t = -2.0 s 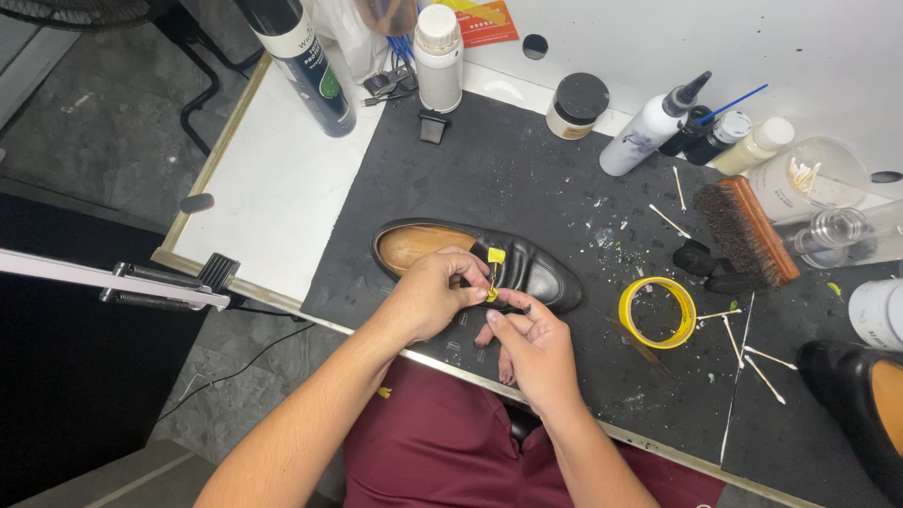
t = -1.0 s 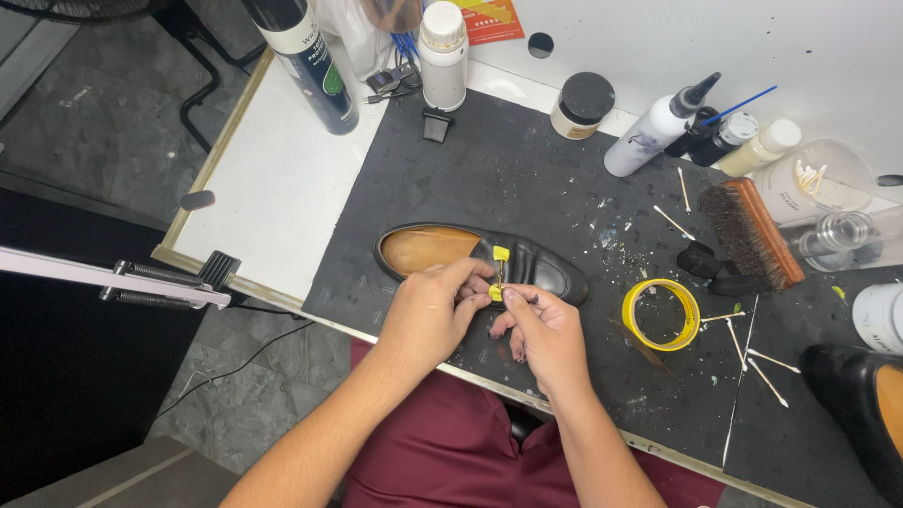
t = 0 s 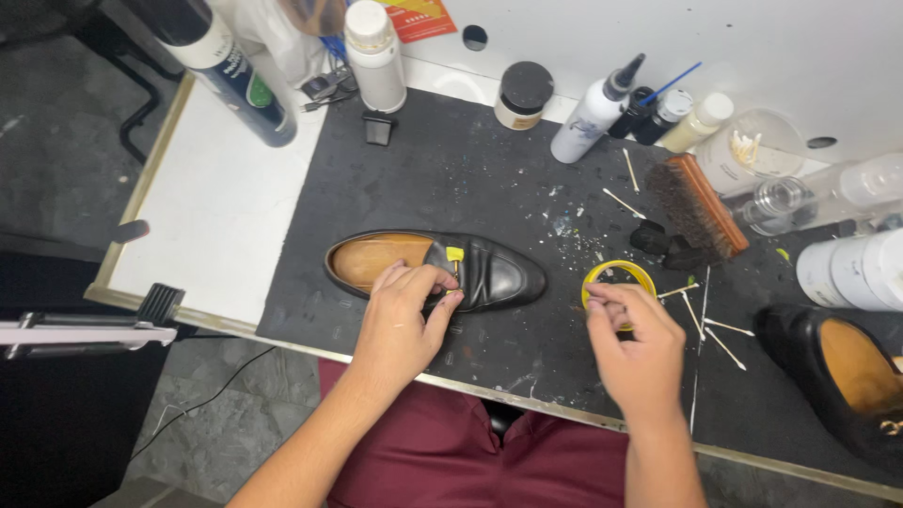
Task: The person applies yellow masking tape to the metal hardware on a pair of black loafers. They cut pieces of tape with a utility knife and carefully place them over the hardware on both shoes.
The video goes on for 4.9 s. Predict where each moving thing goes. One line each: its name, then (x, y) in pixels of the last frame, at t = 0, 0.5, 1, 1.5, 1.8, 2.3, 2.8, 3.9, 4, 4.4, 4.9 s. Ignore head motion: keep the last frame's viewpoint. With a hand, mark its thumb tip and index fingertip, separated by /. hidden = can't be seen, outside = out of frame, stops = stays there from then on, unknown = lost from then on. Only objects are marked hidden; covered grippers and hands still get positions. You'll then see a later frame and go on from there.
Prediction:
yellow masking tape roll: (618, 292) (631, 288) (624, 310) (626, 321) (620, 326) (597, 306) (624, 299) stops
metal utility knife blade: (609, 345) (609, 345) (609, 345) (609, 345) (609, 345) (609, 345) (621, 340) (638, 339) (641, 338) (644, 335) (634, 340)
yellow tape strip: hidden hidden hidden hidden hidden (572, 346) (577, 347) (602, 337) stops
left hand: (456, 295)/(446, 287) (463, 302)/(455, 295) (468, 297)/(437, 267) (596, 351)/(591, 329) (588, 357)/(579, 344) (559, 365)/(554, 353) (568, 370)/(559, 359) (584, 363)/(578, 353) (587, 363)/(580, 354) (578, 359)/(578, 350) (582, 379)/(573, 371)
right hand: (593, 306)/(590, 286) (633, 332)/(636, 315) (614, 342)/(625, 321) (606, 361)/(612, 336) (604, 369)/(603, 343) (637, 333)/(622, 323) (622, 367)/(638, 347) (632, 368)/(646, 344) (631, 367)/(645, 345) (640, 360)/(651, 340) (634, 366)/(640, 354)

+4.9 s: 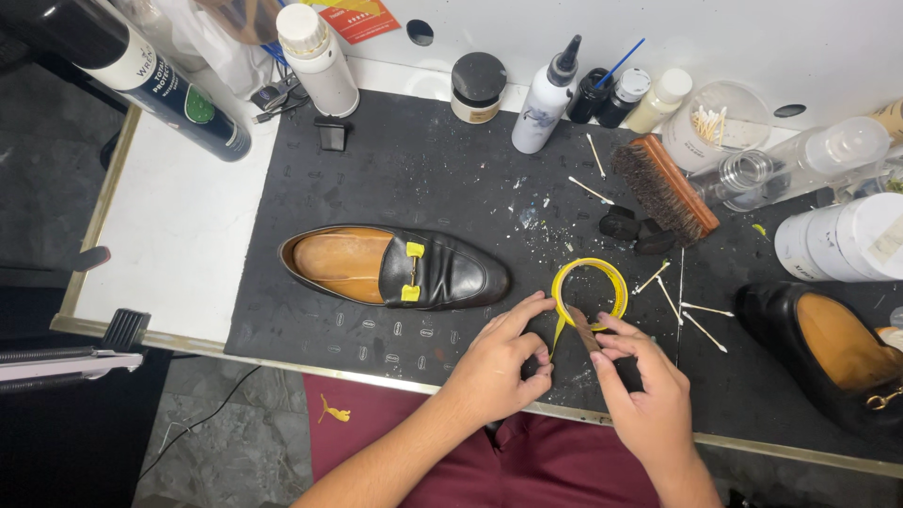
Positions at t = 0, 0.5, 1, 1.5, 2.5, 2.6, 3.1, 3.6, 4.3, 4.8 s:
metal utility knife blade: (584, 332) (591, 325) (585, 326) (572, 331) (541, 341) stops
yellow tape strip: (557, 333) (556, 333) (560, 336) (572, 358) (403, 264) stops
left hand: (545, 375)/(535, 367) (536, 364)/(528, 361) (546, 373)/(539, 364) (556, 384)/(553, 375) (406, 288)/(383, 278) (401, 278)/(377, 272) (409, 281)/(381, 273) (407, 281)/(385, 273) (411, 284)/(388, 259) (413, 281)/(393, 252)
right hand: (597, 357)/(601, 345) (606, 349)/(604, 332) (598, 351)/(593, 336) (588, 341)/(582, 324) (420, 257)/(412, 241) stops

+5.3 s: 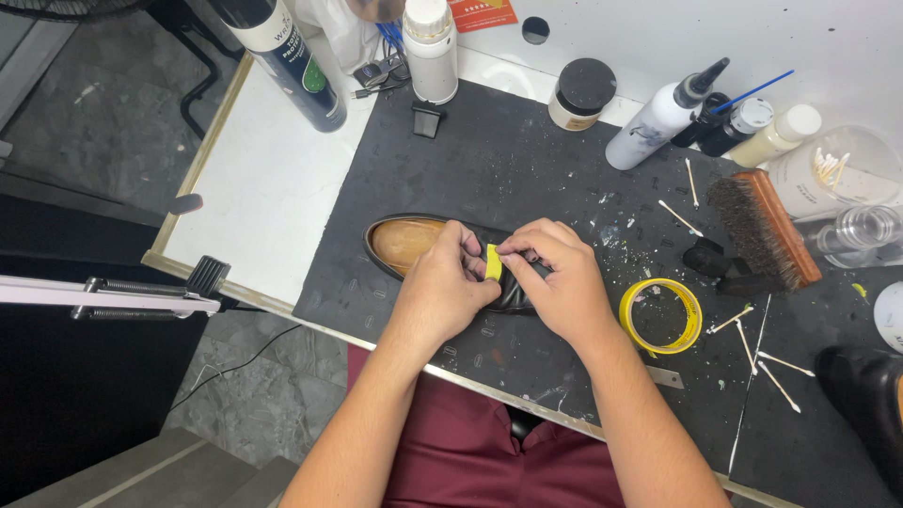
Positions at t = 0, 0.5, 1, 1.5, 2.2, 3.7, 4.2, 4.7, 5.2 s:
left hand: (495, 286)/(474, 258) (492, 288)/(471, 265) (488, 285)/(470, 263) (481, 278)/(468, 262) (479, 279)/(462, 265) (496, 265)/(481, 271) (502, 257)/(476, 263) (505, 263)/(478, 275) (491, 281)/(474, 281)
right hand: (508, 259)/(504, 249) (506, 272)/(487, 260) (505, 269)/(484, 265) (516, 276)/(504, 261) (495, 293)/(494, 292) (489, 290)/(488, 284) (481, 282)/(487, 286) (488, 285)/(490, 290) (510, 288)/(498, 288)

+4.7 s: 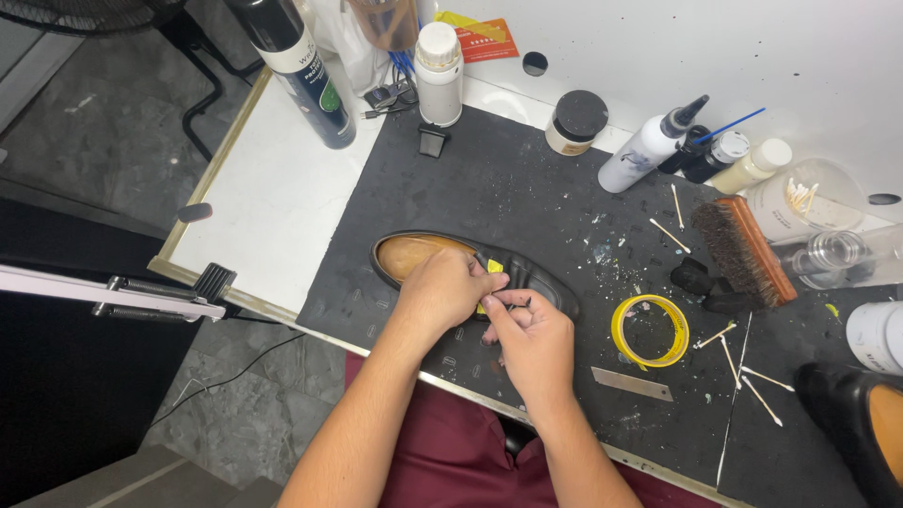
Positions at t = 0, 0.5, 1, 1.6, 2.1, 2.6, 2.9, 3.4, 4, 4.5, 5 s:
black loafer with gold horsebit: (480, 260) (480, 260) (477, 275) (509, 287) (516, 284) stops
yellow tape strip: (491, 286) (494, 287) (497, 298) (502, 305) (519, 309) (514, 309) (516, 311) (521, 314) (528, 304) (524, 308) (520, 307)
left hand: (506, 279)/(479, 291) (493, 297)/(476, 296) (507, 320)/(493, 300) (488, 321)/(497, 294) (498, 313)/(506, 296) (502, 313)/(501, 297) (510, 317)/(500, 297) (516, 309)/(507, 305) (514, 312)/(515, 293) (521, 312)/(522, 299) (505, 313)/(506, 297)
right hand: (490, 301)/(491, 306) (510, 303)/(498, 304) (524, 295)/(504, 273) (511, 327)/(517, 303) (518, 318)/(521, 298) (518, 318)/(520, 299) (518, 317)/(521, 297) (517, 319)/(521, 296) (546, 314)/(549, 299) (538, 313)/(538, 293) (535, 315)/(529, 296)

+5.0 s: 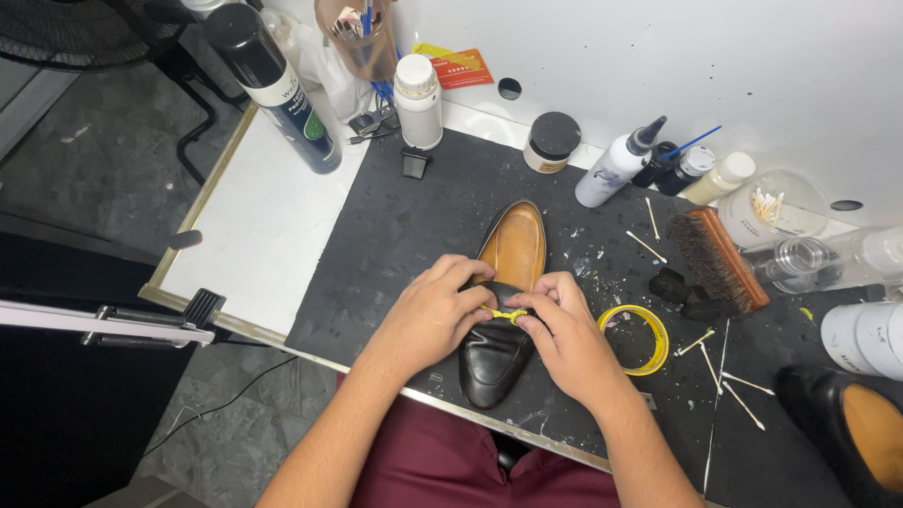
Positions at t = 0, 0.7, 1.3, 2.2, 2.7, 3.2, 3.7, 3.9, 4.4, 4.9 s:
black loafer with gold horsebit: (504, 299) (516, 294) (489, 292) (473, 253) (473, 253) (473, 253) (473, 253) (452, 252) (557, 349) outside
black loafer with gold horsebit: (855, 437) (855, 437) outside (608, 440) (567, 366) (569, 362) (404, 421) (350, 410) (398, 368) (512, 311)
small yellow tape piece: hidden hidden (474, 299) (450, 246) (450, 246) (450, 246) (450, 246) (435, 247) (554, 335) outside
yellow tape strip: (502, 313) (518, 307) (492, 305) (463, 260) (463, 260) (463, 260) (463, 260) (450, 262) (572, 346) outside
left hand: (490, 320)/(489, 304) (517, 317)/(509, 304) (492, 381)/(431, 303) (559, 430)/(557, 354) (487, 279)/(564, 290) (496, 274)/(568, 282) (306, 358)/(395, 332) (238, 377)/(330, 333) (319, 316)/(375, 292) (502, 283)/(468, 231)
right hand: (519, 321)/(513, 304) (665, 438)/(672, 430) (836, 484)/outside (560, 482)/(644, 414) (604, 448)/(611, 371) (613, 439)/(618, 375) (505, 283)/(504, 253) (454, 220)/(457, 206) (598, 278)/(570, 281) outside/(854, 505)

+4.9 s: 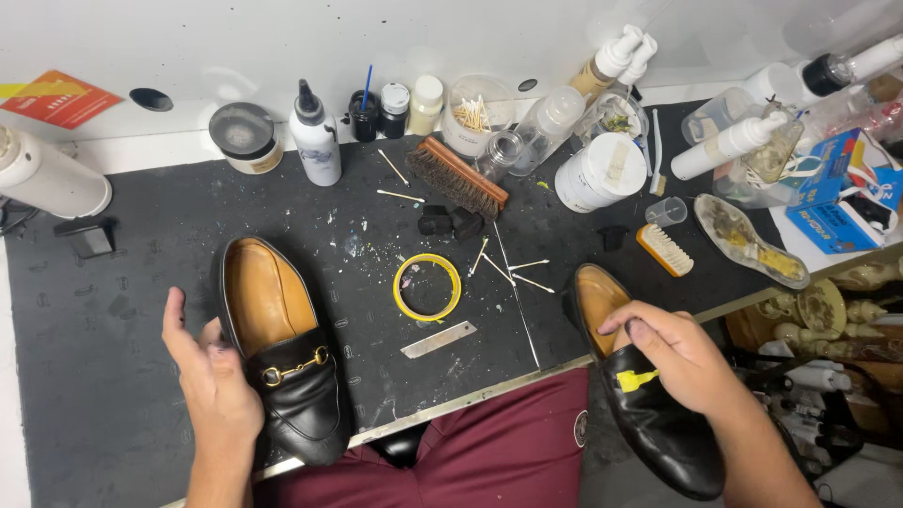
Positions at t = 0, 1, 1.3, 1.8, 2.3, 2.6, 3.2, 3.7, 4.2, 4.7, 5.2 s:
black loafer with gold horsebit: (638, 378) (603, 271) stops
yellow masking tape roll: (426, 286) (426, 286) (426, 286) (426, 286) (426, 286) (447, 271) (453, 294) (502, 252) (501, 251) (449, 250) (386, 231)
metal utility knife blade: (437, 340) (410, 353) (394, 370) (466, 345) hidden hidden hidden (508, 310) (508, 307) hidden hidden
small yellow tape piece: (626, 381) (624, 297) stops
yellow tape strip: (643, 377) (631, 286) stops
left hand: (222, 343)/(169, 297) (205, 459)/(194, 428) (69, 462)/(155, 427) (423, 448)/(389, 437) (477, 401)/(454, 374) (450, 390)/(430, 379) (455, 381)/(441, 363) (472, 379)/(435, 366) (520, 383)/(462, 353) (513, 409)/(474, 373) (504, 428)/(422, 371)
right hand: (626, 321)/(605, 328) (450, 369)/(446, 348) (407, 380)/(399, 353) (477, 355)/(473, 336) (478, 318)/(467, 290) (459, 309)/(459, 292) (471, 334)/(469, 316) (509, 289)/(512, 272) (506, 289)/(515, 270) (460, 292)/(467, 268) (407, 272)/(403, 250)

